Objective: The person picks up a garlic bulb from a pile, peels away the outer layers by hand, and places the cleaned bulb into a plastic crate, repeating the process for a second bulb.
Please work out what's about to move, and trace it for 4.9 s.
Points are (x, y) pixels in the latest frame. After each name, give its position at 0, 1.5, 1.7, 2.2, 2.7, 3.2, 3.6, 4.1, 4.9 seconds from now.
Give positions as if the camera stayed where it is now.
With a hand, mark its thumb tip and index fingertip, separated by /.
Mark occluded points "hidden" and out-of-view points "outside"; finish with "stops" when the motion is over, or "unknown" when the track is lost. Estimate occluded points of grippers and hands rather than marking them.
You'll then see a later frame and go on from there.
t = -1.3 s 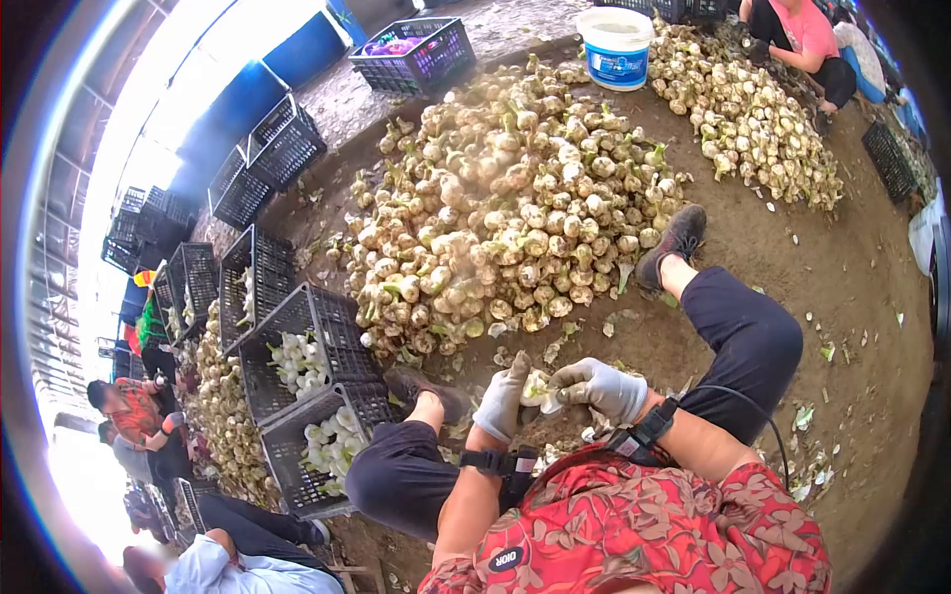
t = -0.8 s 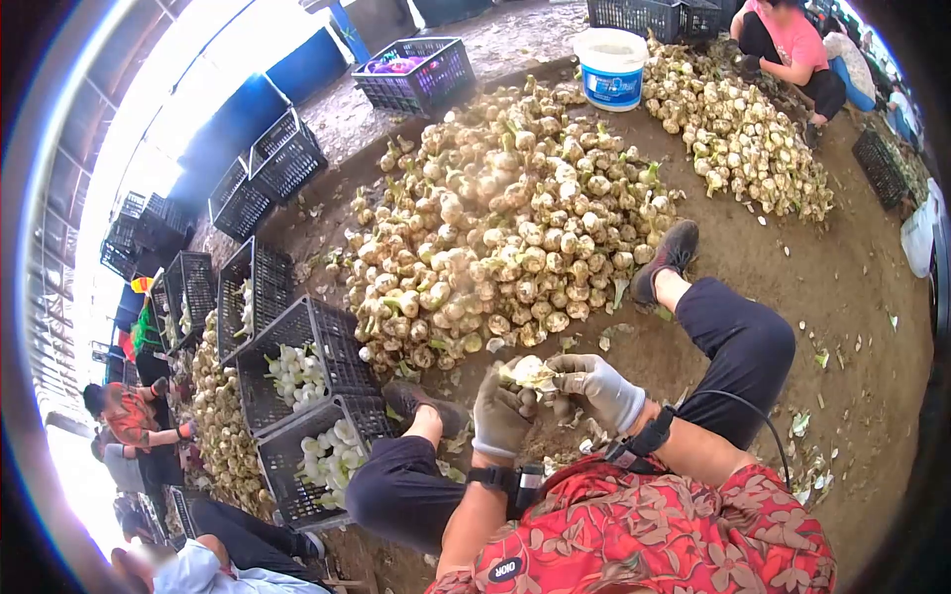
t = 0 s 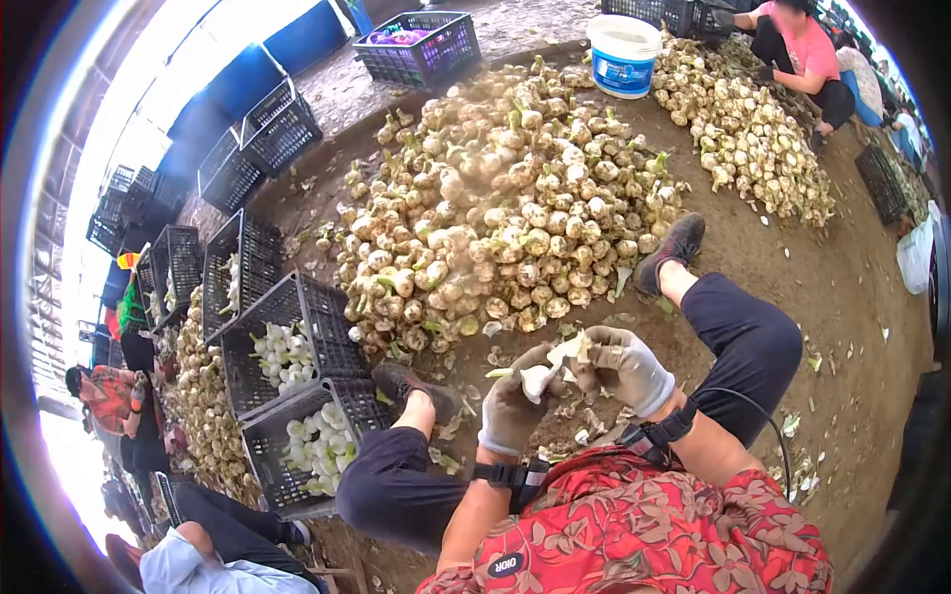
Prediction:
small white garlic bulb: (535, 382) hidden hidden hidden (528, 425) (542, 423) (549, 419) (537, 412) (542, 415)
garlic bulb with green stem: hidden (496, 347) (509, 366) (534, 382) (534, 393) (547, 391) (546, 381) (542, 379) (538, 382)
left hand: (505, 367)/(546, 353) (514, 365)/(474, 346) (529, 380)/(504, 349) (542, 392)/(528, 362) (506, 398)/(533, 378) (544, 401)/(538, 369) (530, 389)/(527, 361) (518, 377)/(537, 358) (506, 369)/(545, 369)
right hand: (589, 350)/(579, 345) (512, 320)/(510, 330) (516, 348)/(515, 343) (553, 373)/(533, 364) (555, 387)/(538, 373) (579, 371)/(559, 368) (555, 369)/(554, 360) (576, 369)/(561, 362) (563, 368)/(554, 355)

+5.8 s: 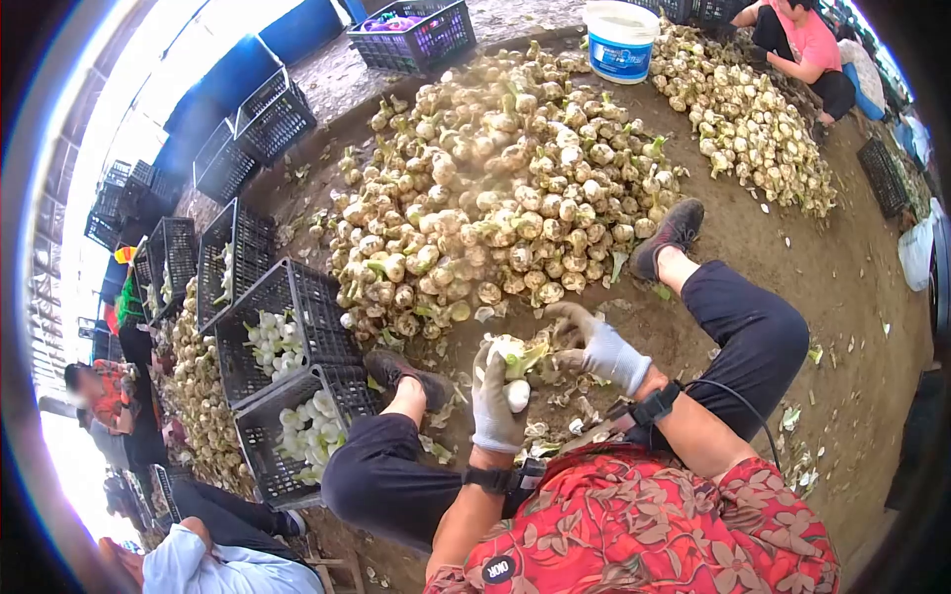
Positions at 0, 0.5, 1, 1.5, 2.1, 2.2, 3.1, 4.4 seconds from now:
small white garlic bulb: (517, 395) (520, 400) (524, 415) (526, 405) (523, 430) hidden hidden (522, 414)
garlic bulb with green stem: (508, 356) (513, 360) (542, 378) (528, 364) (550, 401) (564, 413) (552, 326) (530, 372)
left hand: (493, 357)/(505, 344) (498, 360)/(506, 349) (517, 379)/(536, 366) (516, 366)/(515, 346) (541, 403)/(523, 347) (554, 421)/(541, 350) (530, 375)/(524, 359) (505, 369)/(529, 361)
right hand: (555, 362)/(551, 317) (531, 363)/(527, 352) (551, 326)/(558, 312) (556, 365)/(548, 348) (554, 358)/(550, 347) (550, 356)/(545, 346) (570, 329)/(556, 310) (546, 351)/(536, 336)

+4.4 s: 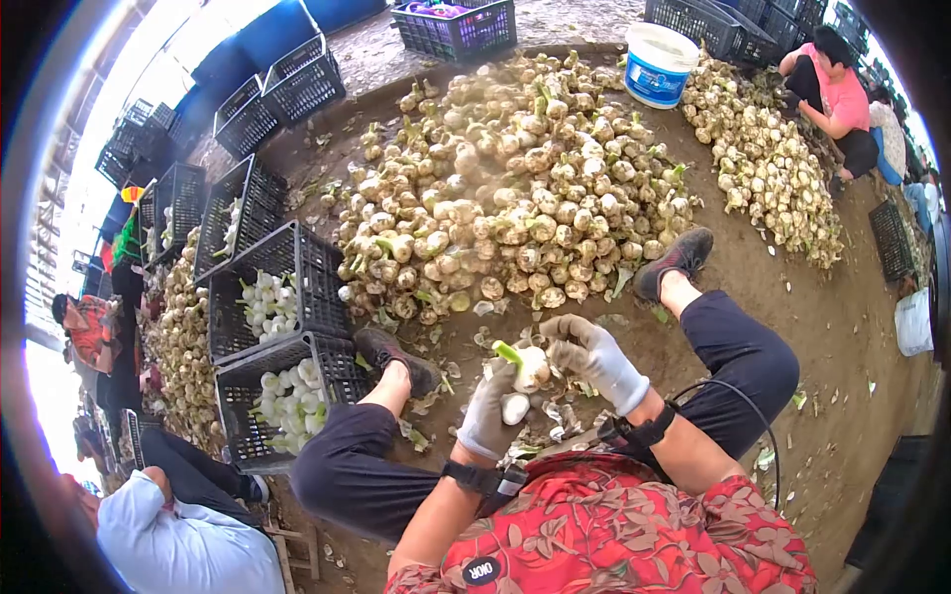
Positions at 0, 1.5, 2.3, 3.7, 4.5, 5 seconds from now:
small white garlic bulb: (514, 408) (500, 408) (486, 395) hidden hidden hidden
garlic bulb with green stem: (529, 368) (497, 365) (485, 357) hidden hidden hidden
garlic bulb with thick stem: hidden hidden hidden (489, 322) (498, 369) (522, 383)
left hand: (505, 361)/(528, 358) (483, 377)/(499, 368) (469, 360)/(490, 354) (470, 329)/(485, 305) (497, 377)/(481, 347) (533, 395)/(515, 362)
right hand: (549, 349)/(540, 334) (516, 382)/(517, 353) (542, 342)/(535, 337) (507, 343)/(506, 325) (553, 370)/(535, 342) (538, 387)/(524, 360)

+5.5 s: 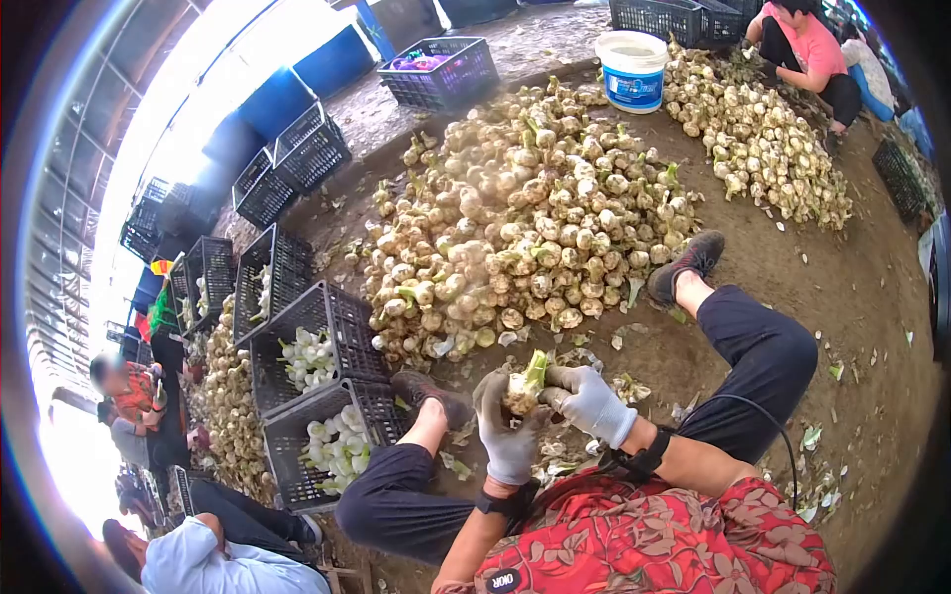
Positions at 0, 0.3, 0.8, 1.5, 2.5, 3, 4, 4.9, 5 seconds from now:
garlic bulb with thick stem: (520, 394) (516, 394) (499, 406) (517, 409) (540, 416) (505, 411) (531, 443) hidden hidden
left hand: (546, 406)/(501, 377) (486, 388)/(521, 385) (468, 397)/(509, 391) (517, 418)/(533, 400) (558, 433)/(539, 397) (519, 425)/(518, 393) (529, 455)/(534, 432) (460, 272)/(447, 264) (465, 280)/(457, 267)
right hand: (541, 395)/(529, 385) (547, 388)/(540, 375) (520, 416)/(505, 413) (526, 335)/(513, 332) (555, 379)/(552, 384) (577, 368)/(557, 360) (550, 430)/(527, 414) (545, 389)/(541, 372) (542, 379)/(541, 367)

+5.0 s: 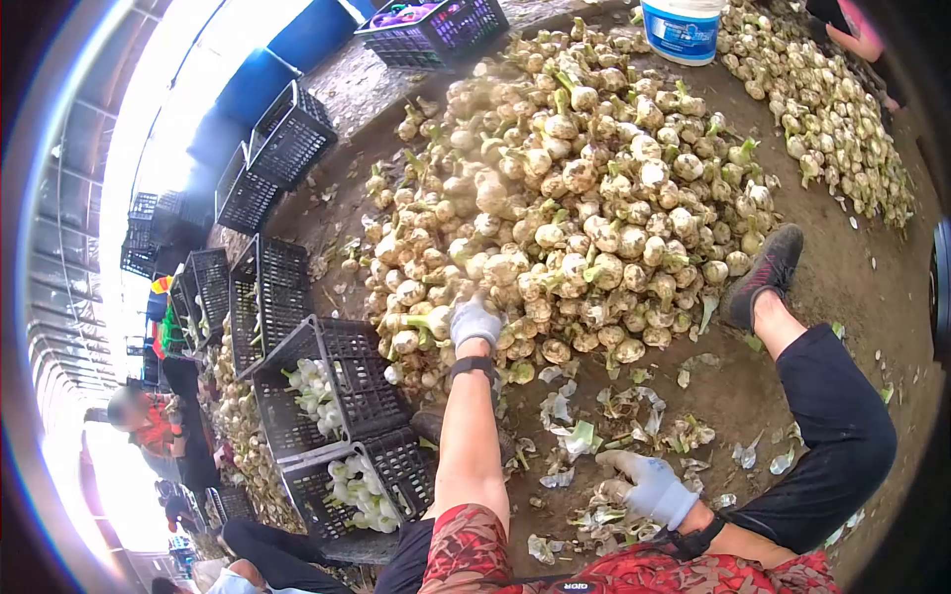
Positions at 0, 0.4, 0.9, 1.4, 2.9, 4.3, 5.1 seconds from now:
garlic bulb with green stem: hidden (542, 391) (601, 526) (608, 564) (591, 559) outside (553, 565)
left hand: (492, 309)/(479, 290) (526, 394)/(532, 399) (613, 539)/(599, 507) (624, 584)/(597, 537) (607, 572)/(575, 538) outside/(644, 577) (539, 550)/(581, 529)
right hand: (604, 486)/(602, 459) (604, 489)/(608, 451) (617, 516)/(602, 500) (626, 564)/(607, 534) (618, 556)/(605, 534) (584, 509)/(576, 477) (579, 560)/(575, 554)

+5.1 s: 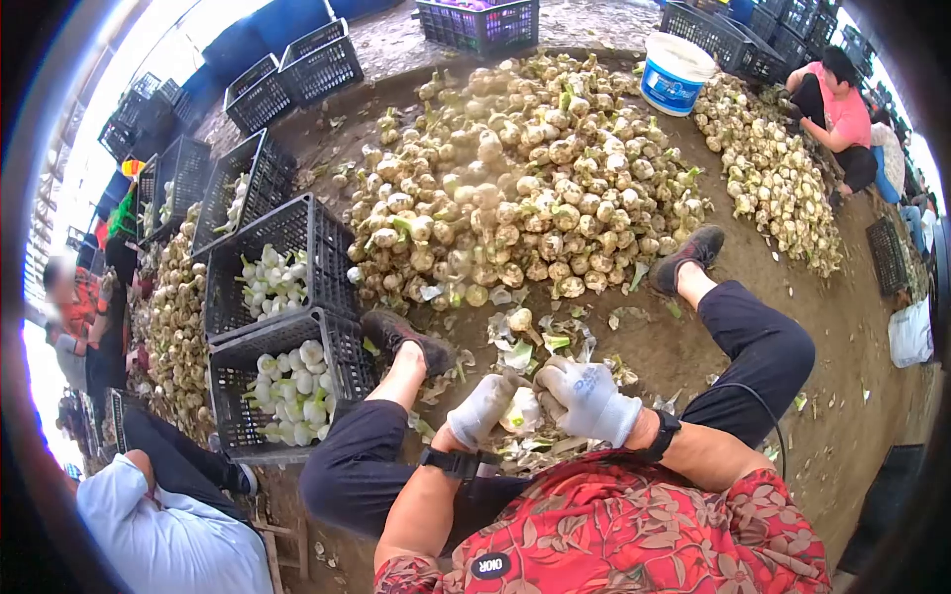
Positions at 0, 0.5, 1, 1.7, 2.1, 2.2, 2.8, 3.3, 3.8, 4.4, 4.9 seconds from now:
garlic bulb with green stem: (519, 408) (515, 371) (501, 380) (511, 388) (514, 371) (513, 373) (524, 384) (513, 374) (518, 373) (519, 371) (529, 389)
left hand: (512, 376)/(538, 389) (501, 361)/(514, 335) (463, 356)/(503, 344) (492, 359)/(522, 359) (516, 379)/(499, 341) (523, 383)/(498, 344) (508, 368)/(516, 338) (493, 366)/(502, 340) (496, 359)/(521, 350) (508, 372)/(512, 345) (517, 382)/(514, 345)
right hand: (547, 394)/(545, 384) (542, 389)/(541, 381) (573, 373)/(567, 339) (532, 381)/(528, 367) (530, 386)/(529, 373) (530, 386)/(530, 375) (544, 367)/(548, 361) (582, 345)/(579, 333) (535, 385)/(537, 375) (566, 367)/(565, 343) (583, 340)/(587, 334)

